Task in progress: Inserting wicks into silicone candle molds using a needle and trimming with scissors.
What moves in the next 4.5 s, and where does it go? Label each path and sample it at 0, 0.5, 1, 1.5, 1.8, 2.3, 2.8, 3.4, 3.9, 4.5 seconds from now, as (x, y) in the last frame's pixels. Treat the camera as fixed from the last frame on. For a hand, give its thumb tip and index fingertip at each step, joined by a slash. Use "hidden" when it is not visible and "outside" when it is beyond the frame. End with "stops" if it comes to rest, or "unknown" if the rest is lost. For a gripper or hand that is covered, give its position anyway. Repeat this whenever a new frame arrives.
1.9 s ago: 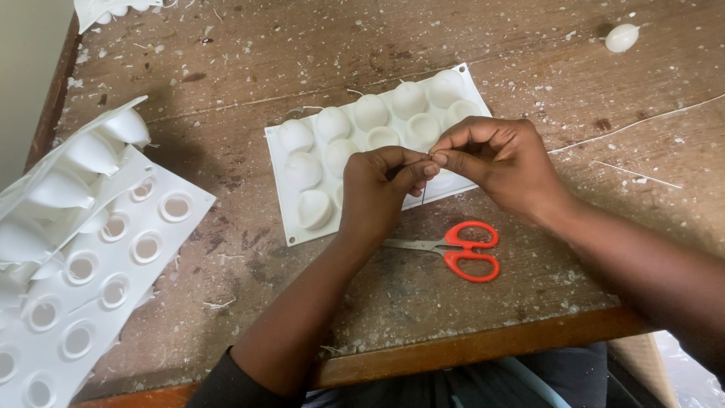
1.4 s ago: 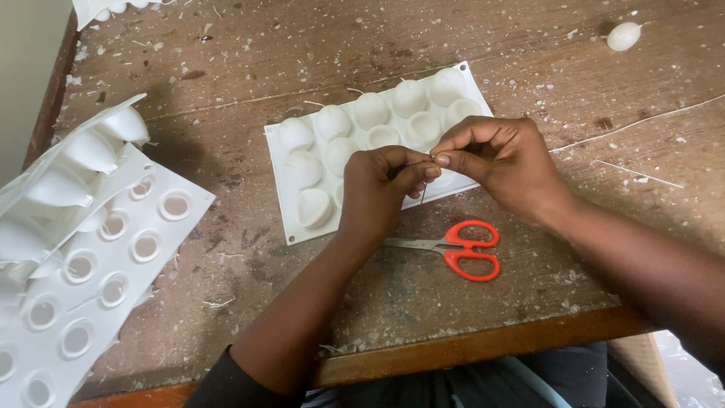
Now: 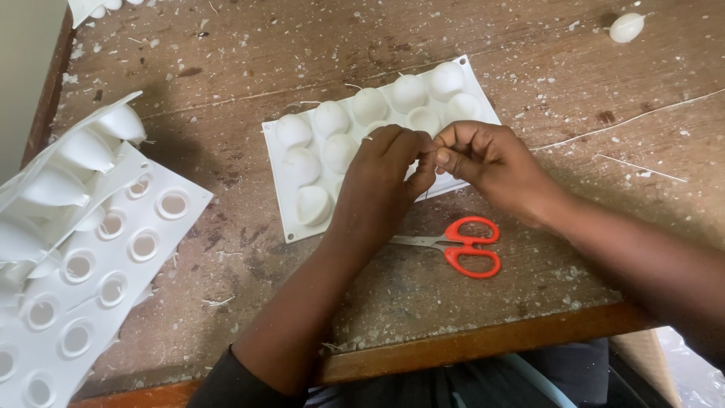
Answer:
white silicone mold with domed cavities: (379, 147) (379, 147) (379, 147) (379, 147) (379, 147) (379, 147) (379, 147) (385, 148) (381, 150) (365, 162)
long metal needle: (432, 177) (435, 183) (430, 185) (450, 206) (440, 180) (420, 157) (404, 159) (401, 161) (396, 173) (395, 172)
long white wick string: (617, 125) (617, 124) (619, 123) (619, 123) (614, 124) (607, 127) (599, 120) (601, 119) (581, 129) (526, 153)
left hand: (431, 163)/(425, 148) (422, 155)/(411, 142) (420, 148)/(415, 134) (433, 164)/(435, 167) (416, 145)/(419, 149) (376, 165)/(375, 142) (393, 193)/(386, 161) (391, 182)/(387, 170) (389, 178)/(374, 132) (385, 217)/(364, 178)
right hand: (437, 156)/(429, 162) (440, 158)/(434, 141) (435, 159)/(431, 138) (449, 139)/(443, 139) (442, 145)/(439, 144) (437, 142)/(435, 141) (415, 150)/(427, 151) (410, 157)/(417, 155) (407, 174)/(414, 168) (404, 174)/(410, 176)

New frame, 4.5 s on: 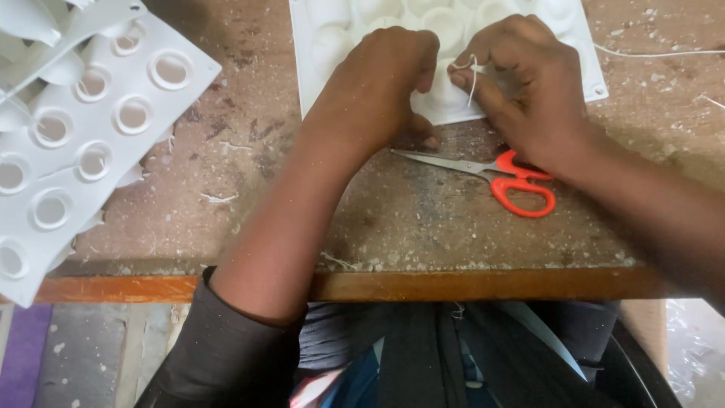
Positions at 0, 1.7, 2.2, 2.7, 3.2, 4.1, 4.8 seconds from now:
white silicone mold with domed cavities: (442, 28) (353, 72) (299, 79) (296, 82) (432, 49) (425, 48) (412, 65)
left hand: (427, 131)/(415, 74) (378, 185)/(369, 168) (413, 127)/(397, 108) (458, 60)/(436, 49) (439, 62)/(425, 39) unknown

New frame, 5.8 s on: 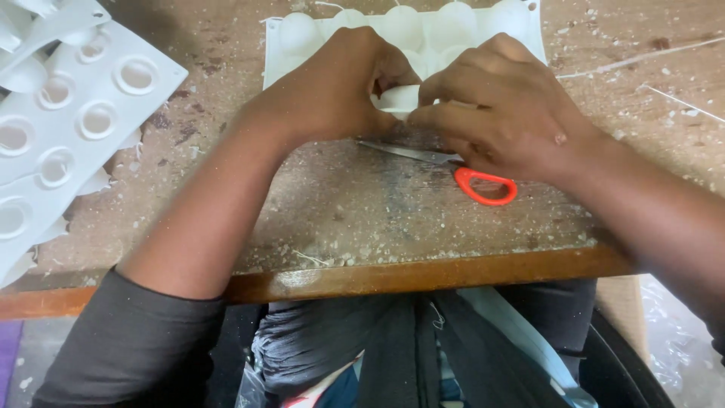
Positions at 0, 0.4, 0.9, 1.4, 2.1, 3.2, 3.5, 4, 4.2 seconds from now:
long metal needle: hidden hidden (430, 45) (423, 42) (412, 38) (414, 62) (419, 80) (417, 146) (413, 176)
long white wick string: (634, 59) (645, 52) (623, 55) (640, 64) (677, 42) (669, 48) (668, 53) (669, 51) (678, 43)
left hand: (396, 124)/(409, 84) (394, 121)/(407, 70) (403, 128)/(426, 39) (401, 130)/(415, 71) (399, 131)/outside (412, 126)/(423, 13) (419, 133)/(429, 22) (409, 134)/(434, 44) (406, 128)/(433, 53)
right hand: (440, 125)/(419, 117) (443, 113)/(442, 103) (448, 132)/(441, 124) (467, 142)/(446, 131) (488, 167)/(484, 151) (453, 136)/(413, 129) (441, 144)/(423, 138) (437, 197)/(426, 190) (430, 235)/(427, 223)

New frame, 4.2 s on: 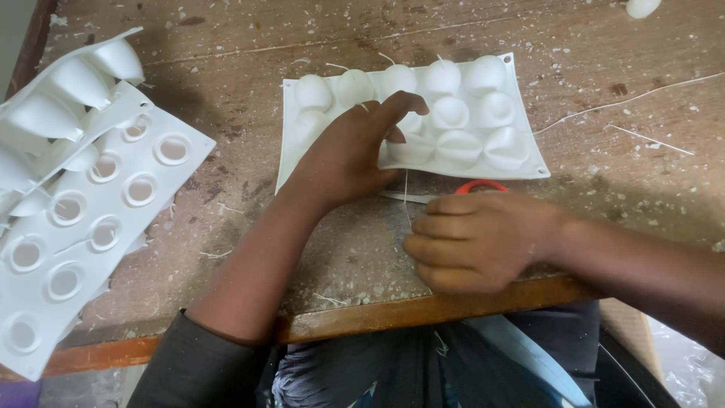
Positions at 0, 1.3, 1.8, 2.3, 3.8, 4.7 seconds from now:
orange-handled scissors: (464, 192) (464, 192) (464, 192) (475, 211) (508, 208) outside
long metal needle: (408, 218) hidden hidden hidden hidden (588, 97)
long white wick string: (623, 102) (632, 100) (638, 95) (641, 98) (670, 79) (670, 79)
left hand: (400, 173)/(419, 110) (396, 182)/(414, 115) (417, 147)/(410, 145) (414, 137)/(408, 134) (376, 143)/(389, 102) (254, 13)/(266, 14)
right hand: (426, 271)/(423, 260) (439, 102)/(447, 96) (446, 102)/(455, 98) (501, 222)/(488, 198) (509, 237)/(496, 218) (595, 110)/(571, 120)

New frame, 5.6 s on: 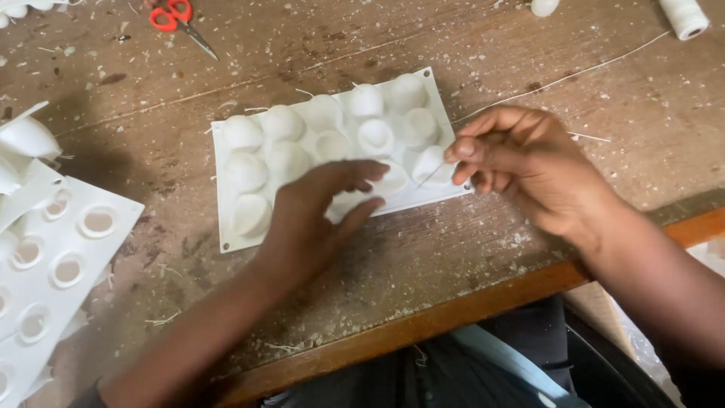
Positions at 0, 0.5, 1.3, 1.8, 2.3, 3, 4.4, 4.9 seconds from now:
long metal needle: (436, 170) (344, 197) hidden hidden hidden hidden hidden hidden
long white wick string: (572, 75) (572, 75) (557, 103) (562, 107) (541, 113) (518, 121) (502, 125) (508, 123)
left hand: (381, 202)/(381, 171) (333, 173)/(330, 168) (323, 186)/(321, 171) (340, 191)/(330, 184) (337, 185)/(333, 193) (341, 180)/(361, 199) (346, 184)/(368, 201) (350, 187)/(359, 197)
right hand: (467, 144)/(465, 139) (401, 193)/(392, 172) (383, 178)/(388, 165) (383, 178)/(376, 167) (344, 194)/(338, 173) (349, 166)/(339, 169) (346, 171)/(341, 175) (349, 169)/(349, 180)

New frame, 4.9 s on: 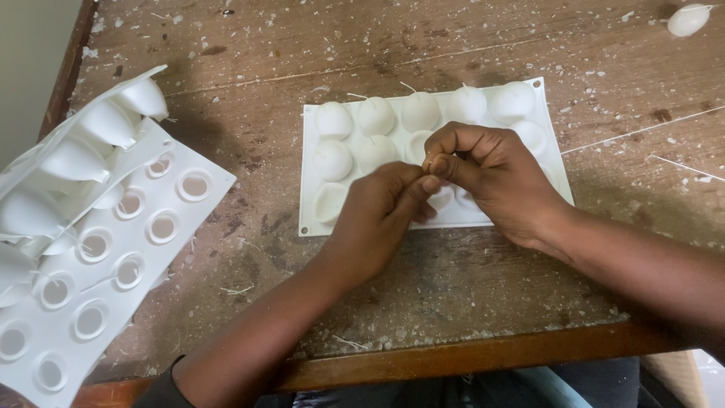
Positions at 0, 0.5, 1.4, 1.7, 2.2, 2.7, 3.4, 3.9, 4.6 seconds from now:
long metal needle: hidden (432, 201) (425, 205) (441, 208) (483, 168) (472, 166) (461, 157) (448, 140) (484, 222)
long white wick string: (634, 133) (637, 135) (641, 135) (637, 134) (687, 124) (704, 108) outside outside (708, 113)
left hand: (432, 182)/(436, 193) (423, 171)/(419, 161) (398, 158)/(389, 154) (395, 158)/(391, 160) (440, 201)/(437, 186) (460, 207)/(459, 192) (452, 184)/(449, 171) (446, 163)/(435, 158) (450, 178)/(446, 171)
right hand: (432, 163)/(431, 174) (431, 167)/(435, 173) (424, 188)/(418, 179) (434, 183)/(432, 168) (494, 129)/(505, 131) (486, 139)/(496, 132) (489, 149)/(493, 124) (486, 235)/(491, 228) (489, 242)/(499, 253)

